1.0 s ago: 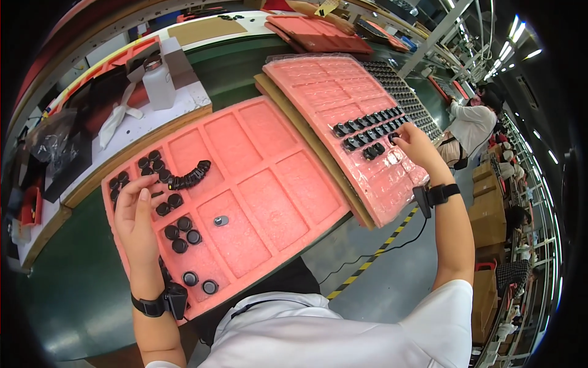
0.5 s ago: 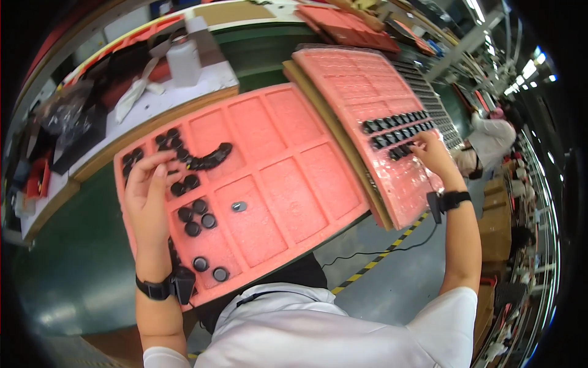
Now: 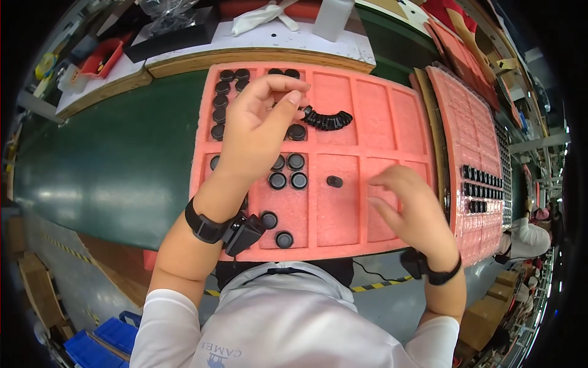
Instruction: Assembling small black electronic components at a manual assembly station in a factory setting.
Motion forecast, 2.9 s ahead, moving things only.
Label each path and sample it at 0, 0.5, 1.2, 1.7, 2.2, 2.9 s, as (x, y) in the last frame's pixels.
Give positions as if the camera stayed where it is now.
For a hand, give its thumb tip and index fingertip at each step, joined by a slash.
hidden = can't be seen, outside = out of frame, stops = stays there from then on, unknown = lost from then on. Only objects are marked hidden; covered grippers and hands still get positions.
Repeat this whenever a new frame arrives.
round black cap: (299, 180) (298, 181) (321, 120) (324, 128) (333, 138) (334, 140)
black oval piece with white logo: (334, 181) (310, 181) (330, 126) (370, 124) (348, 132) (357, 138)
left hand: (298, 96)/(305, 86) (280, 81)/(287, 73) (320, 118)/(327, 110) (326, 138)/(330, 109) (331, 152)/(331, 113) (333, 155)/(334, 118)
right hand: (384, 201)/(382, 182) (318, 189)/(315, 175) (333, 135)/(333, 113) (373, 125)/(360, 105) (354, 133)/(348, 115) (360, 133)/(354, 112)

